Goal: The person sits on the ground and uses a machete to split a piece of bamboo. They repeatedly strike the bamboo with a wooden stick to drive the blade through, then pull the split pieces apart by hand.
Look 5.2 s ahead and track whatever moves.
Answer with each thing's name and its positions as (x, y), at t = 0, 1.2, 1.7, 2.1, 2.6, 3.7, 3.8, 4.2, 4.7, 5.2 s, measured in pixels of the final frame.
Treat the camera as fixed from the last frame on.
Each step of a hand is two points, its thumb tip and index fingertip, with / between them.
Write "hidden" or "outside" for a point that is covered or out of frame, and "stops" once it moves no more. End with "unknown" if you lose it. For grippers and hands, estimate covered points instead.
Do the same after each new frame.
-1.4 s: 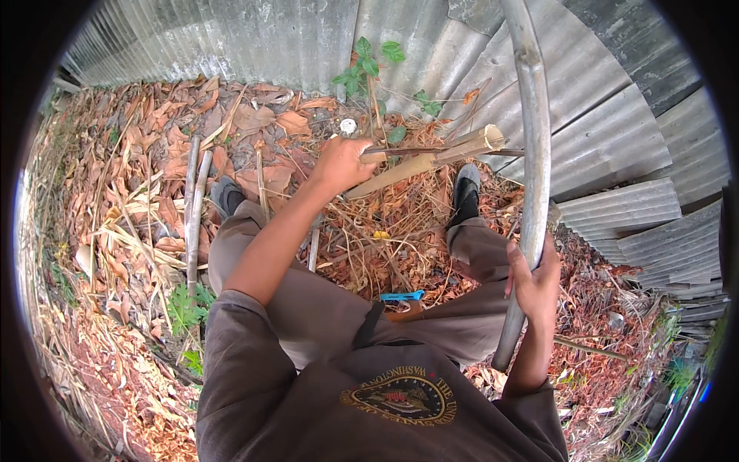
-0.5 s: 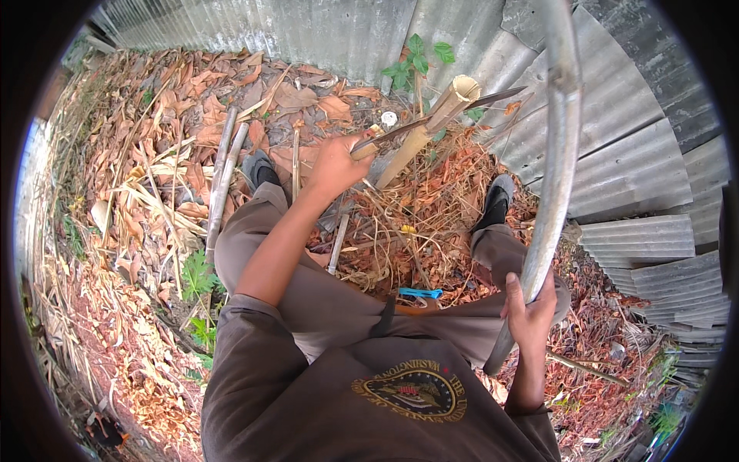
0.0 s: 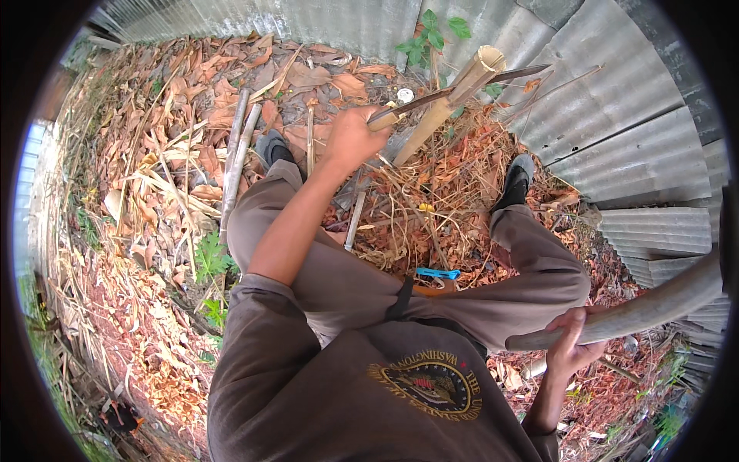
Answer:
machete with wooden handle: (453, 90) (415, 56) (414, 44) (431, 50) (442, 68) (467, 102) (469, 103) (467, 107) (409, 78) (390, 64)
yellow bamboo piece with split end: (443, 109) (417, 86) (413, 76) (428, 81) (438, 96) (463, 118) (464, 119) (462, 123) (413, 104) (397, 91)
long grey wooden stick: (652, 310) (501, 158) (677, 256) (699, 309) (695, 287) (693, 259) (589, 168) (695, 257) (677, 303) (465, 129)
left hand: (388, 129)/(386, 122) (366, 96)/(352, 87) (364, 76)/(357, 72) (377, 76)/(365, 70) (387, 92)/(369, 87) (413, 124)/(403, 114) (414, 128)/(407, 117) (409, 130)/(404, 120) (350, 105)/(341, 98) (336, 90)/(332, 85)
right hand: (574, 309)/(583, 300) (489, 311)/(499, 307) (575, 295)/(585, 273) (661, 311)/(655, 290) (663, 304)/(661, 287) (666, 230)/(659, 249) (547, 231)/(552, 232) (676, 222)/(669, 226) unknown

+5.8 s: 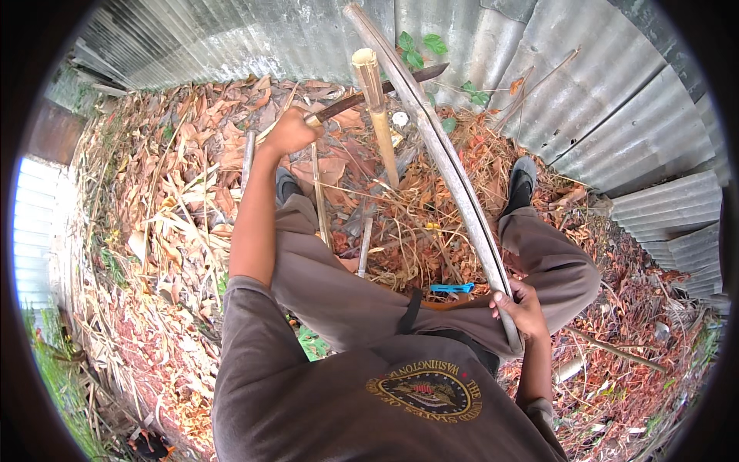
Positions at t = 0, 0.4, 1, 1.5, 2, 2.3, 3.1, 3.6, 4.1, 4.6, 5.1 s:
machete with wooden handle: (369, 95) (370, 95) (367, 94) (374, 83) (373, 73) (373, 70) (379, 77) (394, 83) (396, 83) (395, 86) (385, 95)
yellow bamboo piece with split end: (378, 118) (378, 118) (379, 117) (385, 112) (385, 104) (385, 103) (392, 110) (402, 110) (401, 110) (401, 115) (395, 116)
long grey wooden stick: (448, 167) (447, 174) (445, 168) (557, 158) (654, 214) (499, 186) (675, 236) (669, 204) (677, 219) (684, 222) (670, 210)
left hand: (321, 130)/(314, 129) (322, 132)/(324, 117) (320, 130)/(318, 123) (329, 118)/(316, 119) (333, 101)/(316, 110) (332, 97)/(315, 106) (335, 105)/(323, 102) (360, 102)/(343, 102) (359, 107)/(343, 108) (357, 110)/(341, 108) (349, 112)/(330, 116)
right hand: (496, 291)/(491, 292) (491, 300)/(487, 300) (477, 319)/(492, 306) (540, 288)/(557, 287) (555, 315)/(557, 322) (497, 319)/(505, 324) (630, 220)/(631, 224) (619, 201)/(621, 199) (616, 208)/(619, 216) (634, 197)/(638, 202) (617, 188)/(623, 193)

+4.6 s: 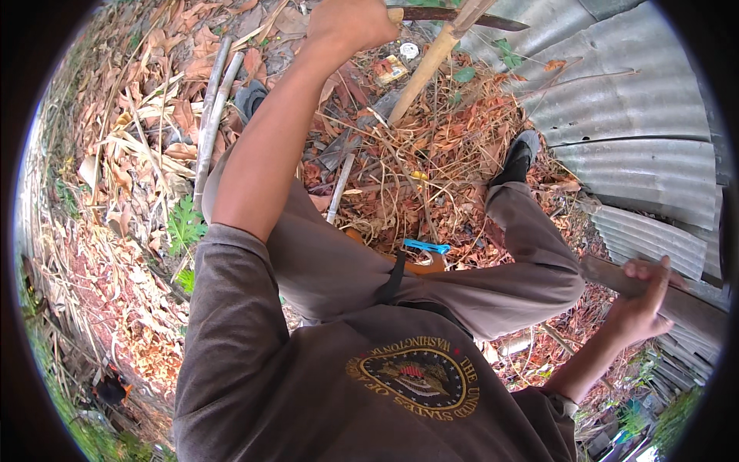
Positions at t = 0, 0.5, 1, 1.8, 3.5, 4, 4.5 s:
machete with wooden handle: (445, 14) (430, 19) (439, 32) outside outside outside outside
yellow bamboo piece with split end: (440, 49) (434, 48) (436, 53) (446, 4) (430, 17) (449, 10) (461, 14)
long grey wooden stick: (691, 310) (689, 298) (701, 331) (663, 323) (708, 234) (719, 224) hidden
left hand: (386, 26)/(362, 19) (376, 26)/(346, 25) (385, 69)/(361, 72) (368, 27)/(348, 22) outside outside outside
right hand: (663, 258)/(662, 263) (657, 247)/(660, 255) (681, 285)/(685, 293) (580, 314)/(585, 322) unknown

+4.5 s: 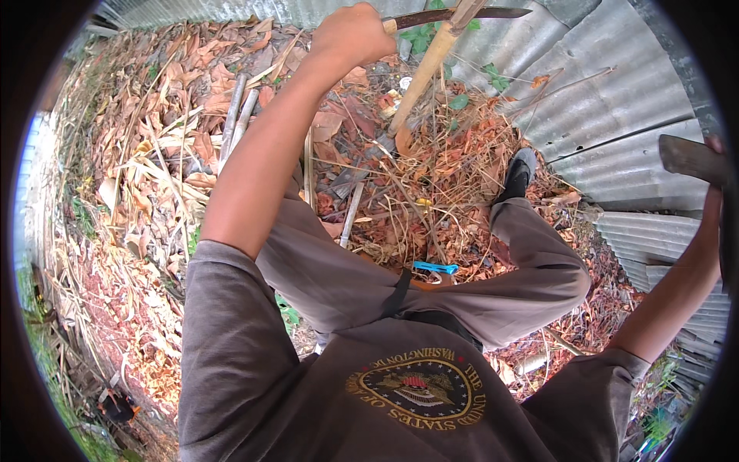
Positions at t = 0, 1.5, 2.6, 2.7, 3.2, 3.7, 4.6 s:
machete with wooden handle: (445, 15) (382, 10) (366, 8) (367, 17) (360, 58) outside outside
yellow bamboo piece with split end: (439, 49) (413, 47) (379, 39) (380, 44) (361, 67) (356, 40) (404, 39)
long grey wooden stick: (702, 162) (693, 261) (646, 171) (649, 200) (587, 255) (537, 309) (524, 315)
left hand: (390, 41)/(365, 35) (348, 25)/(324, 26) (298, 28)/(292, 26) (300, 33)/(293, 32) (293, 42)/(292, 33) (285, 33)/(268, 41) (344, 12)/(332, 22)
right hand: (687, 121)/(688, 126) (660, 226)/(665, 233) (581, 313)/(586, 315) (573, 319)/(579, 319) (509, 324)/(512, 332) (488, 328)/(487, 335) (458, 343)/(460, 349)

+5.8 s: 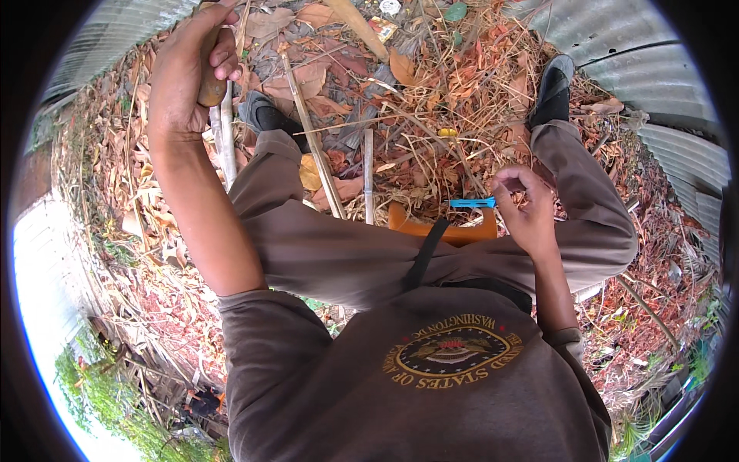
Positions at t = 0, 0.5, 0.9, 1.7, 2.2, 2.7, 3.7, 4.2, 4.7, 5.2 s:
machete with wooden handle: (212, 69) (203, 87) (200, 113) (200, 57) (203, 23) outside outside outside outside outside
yellow bamboo piece with split end: (352, 23) (309, 20) (265, 44) (248, 42) (208, 11) outside outside outside outside outside
thin flat bamboo strip: (368, 179) (358, 177) (253, 151) (278, 177) (441, 82) (155, 131) (295, 137) stops
left hand: (215, 6)/(233, 17) (210, 12)/(206, 32) (198, 37)/(199, 60) (222, 24)/(230, 45) (225, 31)/(247, 58) (271, 6)/(279, 23) outside/(445, 10) (520, 53)/(467, 35) (472, 193)/(461, 170) (493, 251)/(475, 220)
right hand: (497, 185)/(500, 177) (376, 178)/(366, 170) (376, 181)/(378, 177) (326, 150)/(321, 138) (596, 64)/(633, 81) (218, 158)/(219, 142) (460, 58)/(464, 40) (514, 21)/(502, 11) outside/(516, 10) outside/(495, 21)

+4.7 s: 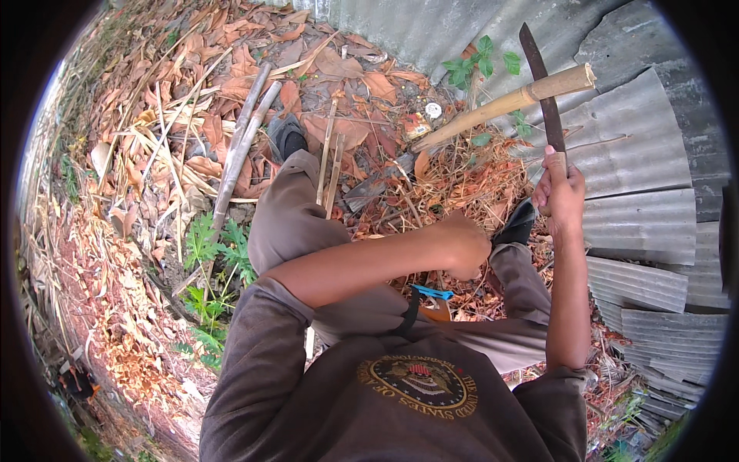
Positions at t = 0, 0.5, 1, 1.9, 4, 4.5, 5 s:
machete with wooden handle: (547, 106) (547, 122) (535, 116) (663, 230) hidden (574, 91) (541, 142)
yellow bamboo piece with split end: (510, 103) (513, 117) (505, 111) (596, 30) hidden (522, 94) (509, 140)
left hand: (470, 270)/(464, 253) (473, 315)/(463, 291) (438, 253)/(428, 234) (416, 271)/(417, 254) (417, 285)/(423, 273) (416, 278)/(421, 267) (416, 286)/(426, 272)
right hand: (548, 146)/(545, 165) (546, 149)/(533, 168) (532, 155)/(529, 170) (656, 169)/(650, 163) unknown

